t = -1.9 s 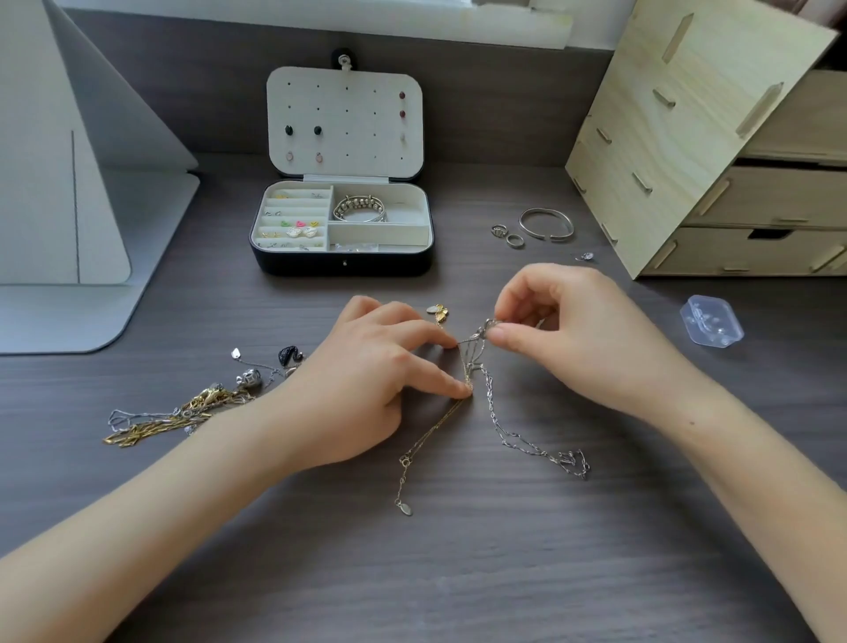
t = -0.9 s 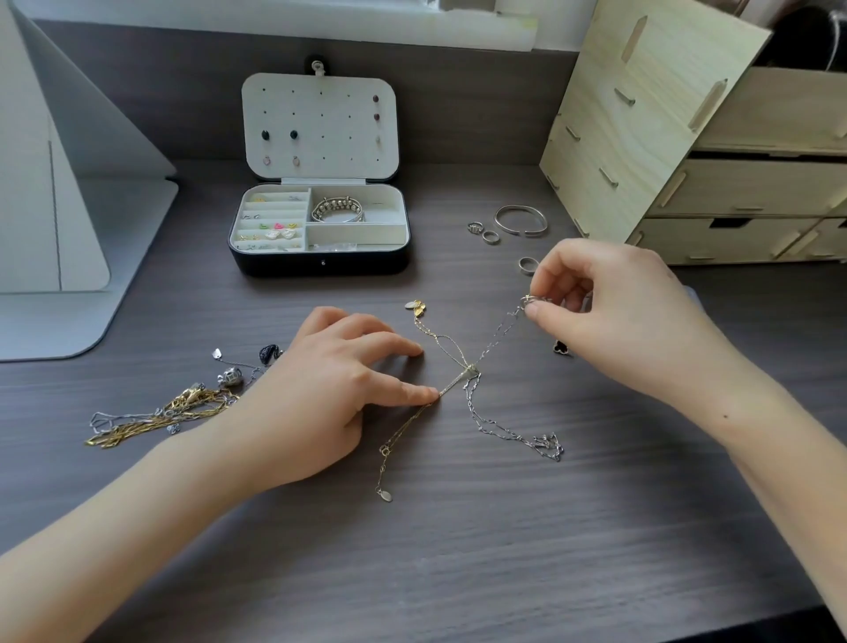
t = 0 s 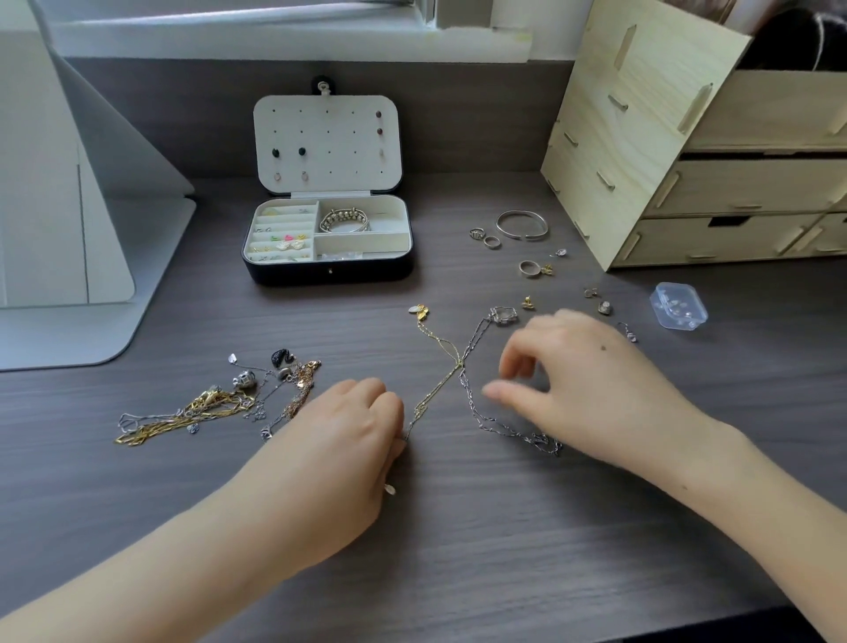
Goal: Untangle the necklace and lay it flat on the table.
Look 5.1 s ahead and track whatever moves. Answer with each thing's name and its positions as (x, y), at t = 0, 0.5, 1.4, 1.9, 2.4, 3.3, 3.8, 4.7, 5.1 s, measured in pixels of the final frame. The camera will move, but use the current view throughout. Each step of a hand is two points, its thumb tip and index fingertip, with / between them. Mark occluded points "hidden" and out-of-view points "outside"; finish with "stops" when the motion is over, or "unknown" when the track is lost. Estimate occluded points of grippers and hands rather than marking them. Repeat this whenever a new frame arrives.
thin gold necklace with leaf pendants: (447, 377) (468, 364) (472, 377) (484, 368) (458, 364) (410, 339) (318, 306) (268, 326) (268, 326)
silver necklace with openwork pendant: (471, 402) (498, 418) (489, 422) (497, 425) (500, 408) (500, 411) (500, 411) (492, 398) (427, 220)
left hand: (392, 440)/(376, 458) (422, 259)/(417, 276) (512, 247)/(513, 248) (488, 280)/(504, 283) (423, 361)/(411, 365) (399, 274)/(402, 291) (242, 302)/(244, 309) (382, 301)/(386, 292) (406, 278)/(400, 302)
right hand: (473, 380)/(498, 373) (501, 462)/(514, 468) (509, 353)/(514, 334) (536, 326)/(542, 330) (450, 293)/(450, 299) (424, 348)/(427, 356) (394, 302)/(402, 318) (440, 323)/(444, 313) (467, 193)/(487, 183)

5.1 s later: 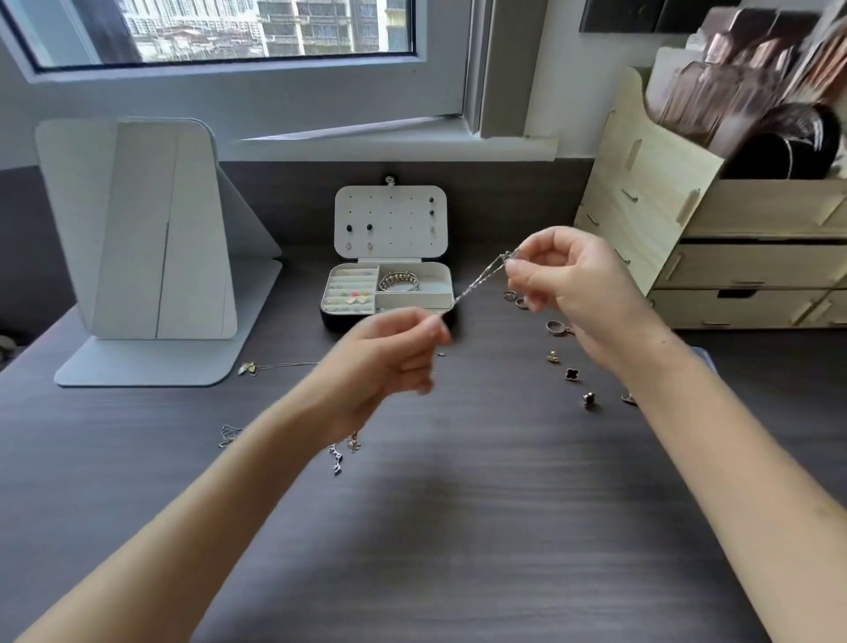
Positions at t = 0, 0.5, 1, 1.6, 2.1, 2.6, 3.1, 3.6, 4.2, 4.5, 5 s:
silver necklace with openwork pendant: (470, 288) (335, 379) stops
rose-gold necklace with black swan pendant: (355, 440) (355, 440) (356, 412) (448, 458) (456, 464) (454, 442) (452, 420) (455, 420) (460, 393) (471, 404) (474, 439)
fine silver necklace with small drop pendant: (336, 457) (336, 457) (336, 457) (426, 466) (426, 462) (425, 458) (417, 434) (460, 415) (473, 408) (435, 414) (445, 435)
left hand: (452, 329)/(446, 347) (264, 362)/(256, 375) (306, 397)/(301, 403) (367, 451)/(364, 454) (444, 456)/(410, 455) (433, 471)/(413, 442) (392, 436)/(416, 431) (439, 423)/(427, 435) (423, 404)/(418, 413) (418, 403)/(413, 413) (455, 444)/(451, 434)
right hand: (501, 267)/(515, 261) (414, 361)/(409, 367) (342, 420)/(347, 401) (462, 462)/(472, 457) (423, 440)/(420, 422) (439, 406)/(448, 412) (471, 393)/(475, 381) (462, 404)/(472, 397) (496, 349)/(502, 364) (497, 360)/(505, 377) (489, 374)/(498, 392)

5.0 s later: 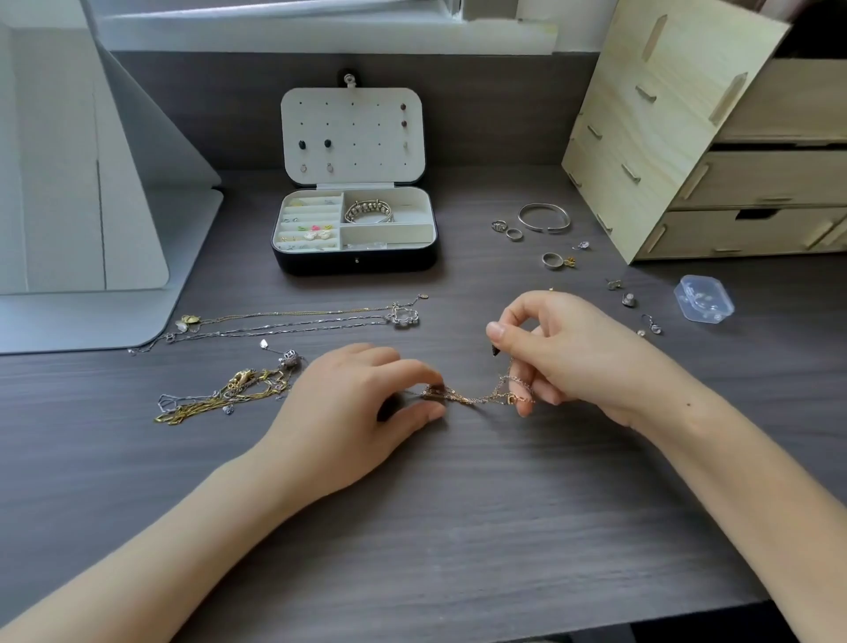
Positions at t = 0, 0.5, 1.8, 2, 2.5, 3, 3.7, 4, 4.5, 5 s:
rose-gold necklace with black swan pendant: (470, 398) (495, 418) (475, 388) (471, 383) (438, 380) (431, 394) (439, 399) (445, 413) (448, 405) (434, 405)
fine silver necklace with small drop pendant: (434, 394) (449, 408) (462, 388) (460, 388) (463, 372) (448, 363) (431, 370) stops
left hand: (446, 403)/(439, 391) (421, 385)/(391, 391) (405, 411)/(457, 397) (378, 417)/(452, 407) (359, 414)/(450, 410) (343, 412)/(440, 411) (347, 415)/(442, 409) (344, 414)/(444, 436) (337, 426)/(444, 442) (362, 428)/(425, 441)
right hand: (483, 319)/(494, 339) (525, 351)/(535, 370) (478, 377)/(495, 387) (486, 329)/(492, 352) (475, 377)/(492, 365) (480, 305)/(487, 314) (466, 401)/(490, 400) (482, 426)/(505, 417) (507, 408)/(525, 412) (485, 392)/(497, 385)

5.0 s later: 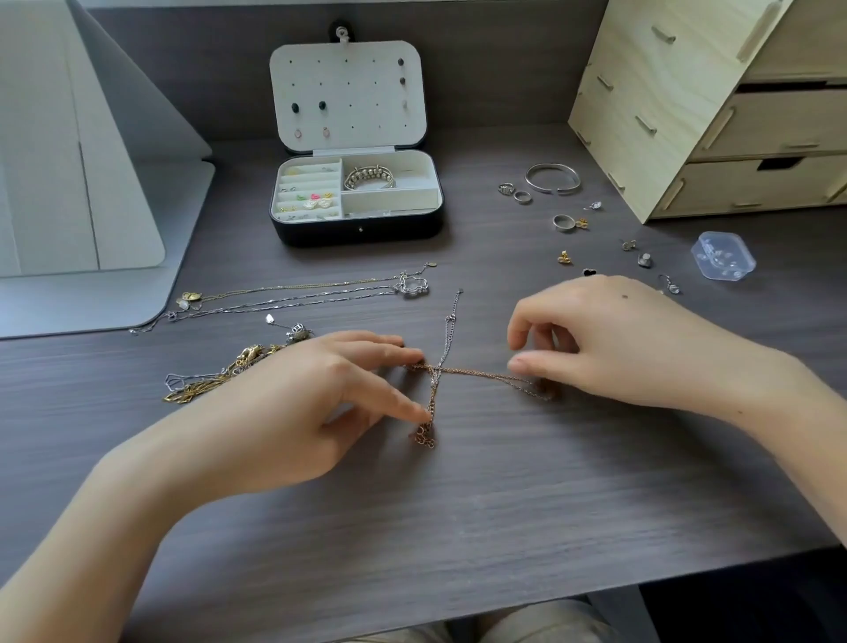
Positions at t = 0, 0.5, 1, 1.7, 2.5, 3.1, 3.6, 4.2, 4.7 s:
rose-gold necklace with black swan pendant: (450, 373) (427, 379) (416, 358) (406, 322) (396, 346) (412, 330) (438, 317) (454, 323) (470, 367)
fine silver necklace with small drop pendant: (447, 341) (446, 350) (438, 340) (426, 347) (394, 333) (407, 338) (438, 337) (448, 308) (472, 332)
left hand: (377, 399)/(443, 409) (380, 365)/(389, 364) (356, 343)/(382, 363) (368, 312)/(383, 329) (370, 332)/(382, 324) (388, 333)/(398, 327) (427, 319)/(426, 322) (460, 296)/(456, 324) (491, 385)/(473, 393)
right hand: (502, 359)/(514, 351) (440, 368)/(455, 356) (466, 334)/(473, 345) (444, 295)/(434, 299) (406, 351)/(413, 342) (456, 262)/(455, 281) (493, 232)/(491, 252) (457, 326)/(466, 229) (495, 327)/(501, 214)

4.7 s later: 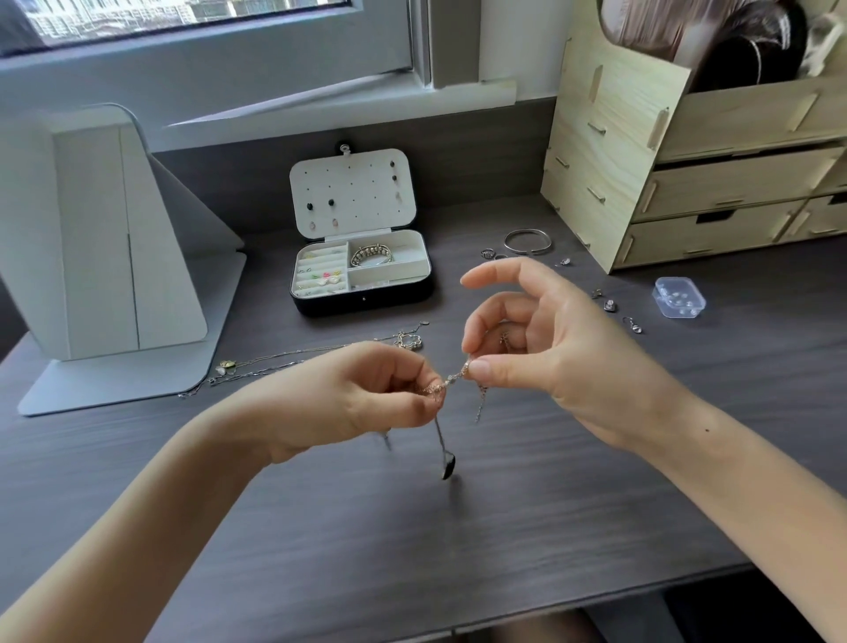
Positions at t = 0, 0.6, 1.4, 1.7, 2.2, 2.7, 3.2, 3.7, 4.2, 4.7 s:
rose-gold necklace with black swan pendant: (441, 404) (446, 437) (461, 397) (456, 422) (468, 390) (447, 399) (446, 407) (460, 402) (494, 413) (493, 412)
fine silver necklace with small drop pendant: (454, 378) (464, 429) (469, 395) (494, 407) (477, 369) (450, 383) (450, 383) (450, 383) (450, 383) (460, 399)
left hand: (453, 416)/(442, 424) (431, 431)/(429, 425) (437, 375)/(451, 365) (436, 411)/(472, 393) (459, 432)/(475, 412) (439, 419)/(417, 426) (398, 438)/(416, 431) (435, 438)/(407, 430) (462, 483)/(449, 477) (414, 358)/(413, 378)
right hand: (462, 372)/(457, 287) (490, 441)/(468, 383) (491, 419)/(480, 398) (527, 389)/(496, 376) (545, 327)/(509, 313) (471, 362)/(470, 349) (500, 413)/(483, 381) (522, 402)/(528, 410) (547, 422)/(555, 415) (489, 398)/(497, 404)

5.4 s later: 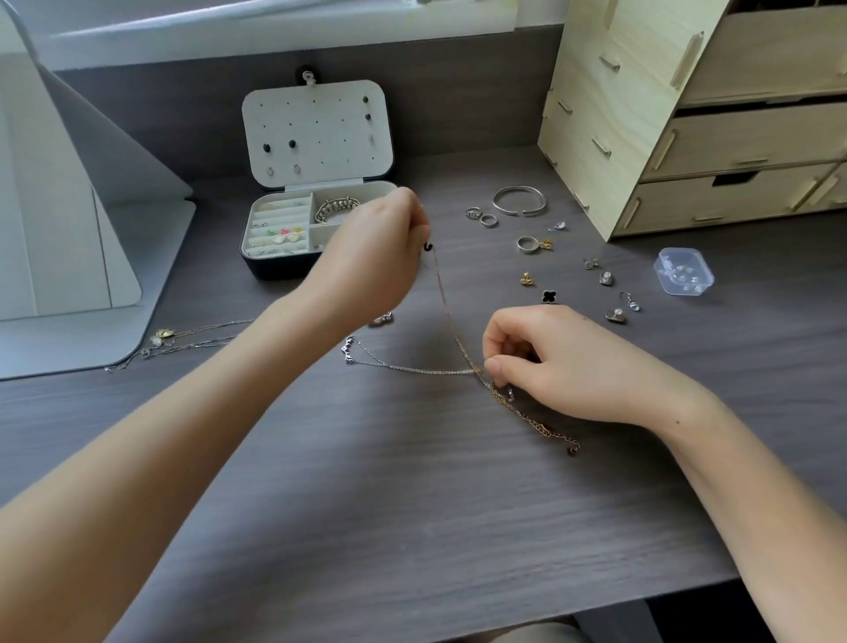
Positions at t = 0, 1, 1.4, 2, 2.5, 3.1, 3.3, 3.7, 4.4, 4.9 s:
rose-gold necklace with black swan pendant: (474, 365) (487, 363) (488, 359) (466, 356) (472, 349) (469, 305) (469, 304) (457, 394) (451, 436) (454, 436)
fine silver necklace with small drop pendant: (437, 371) (503, 374) (495, 366) (454, 353) (417, 351) (382, 303) (380, 303) (389, 380) (366, 450) (377, 446)
left hand: (417, 216)/(419, 225) (498, 367)/(493, 382) (501, 351)/(493, 366) (446, 363)/(444, 364) (434, 353)/(381, 362) (361, 292)/(340, 339) (354, 292)/(328, 338) (363, 362)/(327, 394) (408, 359)/(427, 340) (423, 369)/(420, 356)
right hand: (482, 356)/(488, 368) (487, 345)/(493, 350) (482, 347)/(492, 350) (470, 356)/(470, 359) (497, 308)/(516, 323) (501, 324)/(496, 328) (504, 312)/(493, 324) (487, 402)/(489, 416) (422, 392)/(429, 384) (449, 370)/(459, 370)

